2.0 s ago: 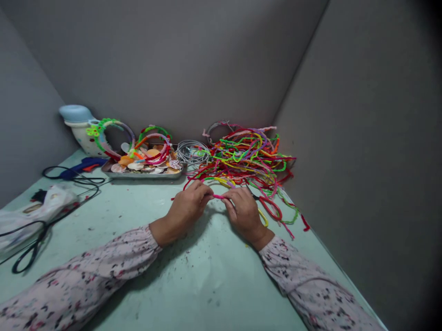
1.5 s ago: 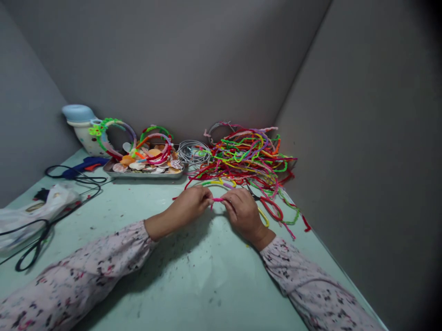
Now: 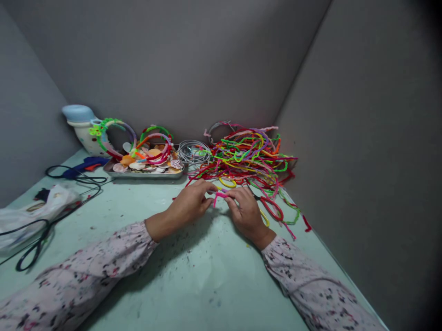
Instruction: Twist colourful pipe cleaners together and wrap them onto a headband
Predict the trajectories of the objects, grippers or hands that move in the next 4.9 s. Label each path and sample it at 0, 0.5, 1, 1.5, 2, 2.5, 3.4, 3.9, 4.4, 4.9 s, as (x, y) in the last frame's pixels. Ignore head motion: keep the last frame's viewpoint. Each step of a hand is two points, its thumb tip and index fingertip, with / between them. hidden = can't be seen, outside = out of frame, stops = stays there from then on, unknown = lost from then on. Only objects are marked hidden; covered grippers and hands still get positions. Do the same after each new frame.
left hand: (209, 199)/(217, 192) (215, 196)/(216, 193) (216, 195)/(216, 194) (215, 195)/(214, 197) (213, 194)/(210, 198) (215, 189)/(213, 194) (212, 187)/(210, 188) (211, 191)/(215, 187) (212, 192)/(215, 189) (212, 192)/(214, 192)

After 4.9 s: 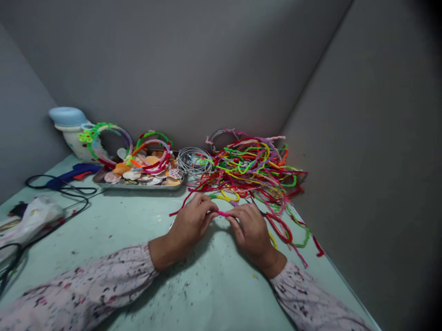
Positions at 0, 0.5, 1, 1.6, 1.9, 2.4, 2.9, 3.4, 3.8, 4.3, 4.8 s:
left hand: (215, 212)/(217, 211) (215, 212)/(216, 214) (216, 210)/(217, 214) (217, 210)/(213, 222) (217, 211)/(212, 224) (212, 217)/(220, 214) (215, 213)/(217, 211) (216, 213)/(217, 214) (218, 213)/(217, 216) (215, 214)/(213, 218) (216, 212)/(222, 207)

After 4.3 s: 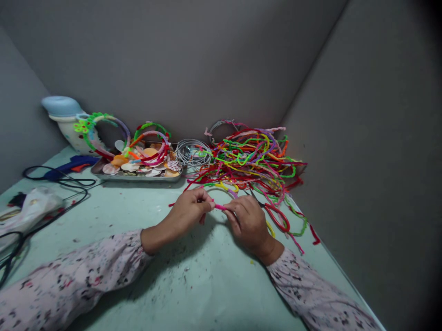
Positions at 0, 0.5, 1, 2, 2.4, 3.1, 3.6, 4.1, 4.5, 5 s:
headband wrapped in multicoloured pipe cleaners: (220, 201) (223, 198) (223, 197) (222, 190) (220, 191) (224, 184) (223, 179) (226, 178) (224, 191) (223, 193)
left hand: (214, 204)/(212, 208) (215, 202)/(221, 197) (217, 201)/(218, 196) (212, 203)/(211, 206) (212, 209)/(207, 220) (220, 209)/(209, 215) (215, 209)/(211, 213) (220, 197)/(221, 209) (220, 199)/(219, 196) (221, 198)/(217, 200)
right hand: (227, 212)/(224, 210) (231, 208)/(228, 206) (230, 208)/(228, 207) (228, 209)/(226, 208) (227, 215)/(222, 211) (230, 213)/(224, 208) (232, 211)/(225, 205) (234, 206)/(229, 201) (234, 204)/(231, 200) (230, 208)/(228, 204)

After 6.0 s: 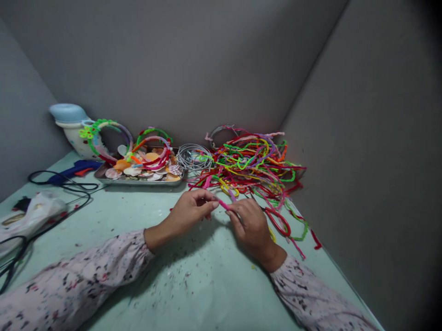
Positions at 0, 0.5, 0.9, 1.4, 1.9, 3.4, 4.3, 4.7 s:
left hand: (220, 204)/(218, 204) (219, 205)/(218, 206) (218, 205)/(215, 207) (221, 203)/(218, 203) (214, 194)/(214, 198) (209, 197)/(206, 198) stops
right hand: (230, 213)/(226, 210) (228, 214)/(224, 214) (227, 215)/(223, 216) (227, 214)/(224, 213) (231, 208)/(232, 200) (243, 197)/(242, 193) (240, 196)/(241, 194) (239, 198)/(240, 194)

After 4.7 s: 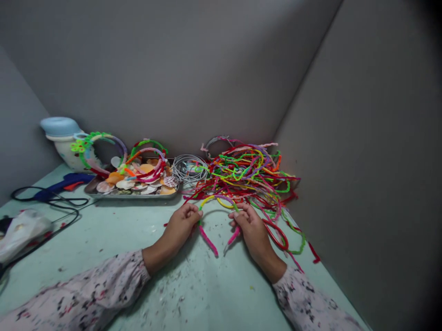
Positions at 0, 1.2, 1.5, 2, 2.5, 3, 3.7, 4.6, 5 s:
headband wrapped in multicoloured pipe cleaners: (219, 209) (218, 205) (218, 205) (218, 206) (218, 205) (215, 211) (213, 217) stops
left hand: (205, 210)/(200, 215) (203, 207)/(200, 213) (202, 207)/(200, 213) (201, 207)/(199, 213) (203, 206)/(200, 209) (201, 205)/(197, 205) (201, 207)/(199, 208) stops
right hand: (236, 212)/(237, 207) (236, 204)/(233, 203) (235, 204)/(234, 203) (236, 204)/(233, 202) (235, 206)/(233, 203) (233, 211)/(229, 208) (245, 170)/(240, 168) (243, 159)/(240, 157) (244, 156)/(241, 154)

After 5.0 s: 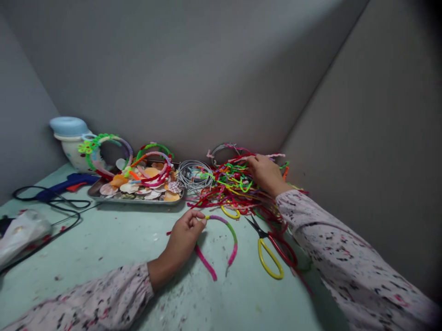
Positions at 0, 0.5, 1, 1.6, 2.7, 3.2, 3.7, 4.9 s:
green pipe cleaner: hidden hidden (253, 159) (323, 136) (242, 192) (238, 194) (243, 195) (254, 192)
left hand: (207, 218)/(205, 219) (207, 218)/(204, 219) (207, 219)/(204, 219) (207, 218)/(204, 218) (216, 226)/(217, 218) (217, 230)/(213, 221) (214, 226)/(214, 229) (219, 231)/(218, 236)
right hand: (251, 166)/(248, 163) (254, 168)/(248, 165) (260, 162)/(256, 160) (306, 139)/(300, 139) (250, 180)/(246, 182) (246, 181)/(243, 184) (258, 176)/(254, 179) (267, 172)/(263, 173)

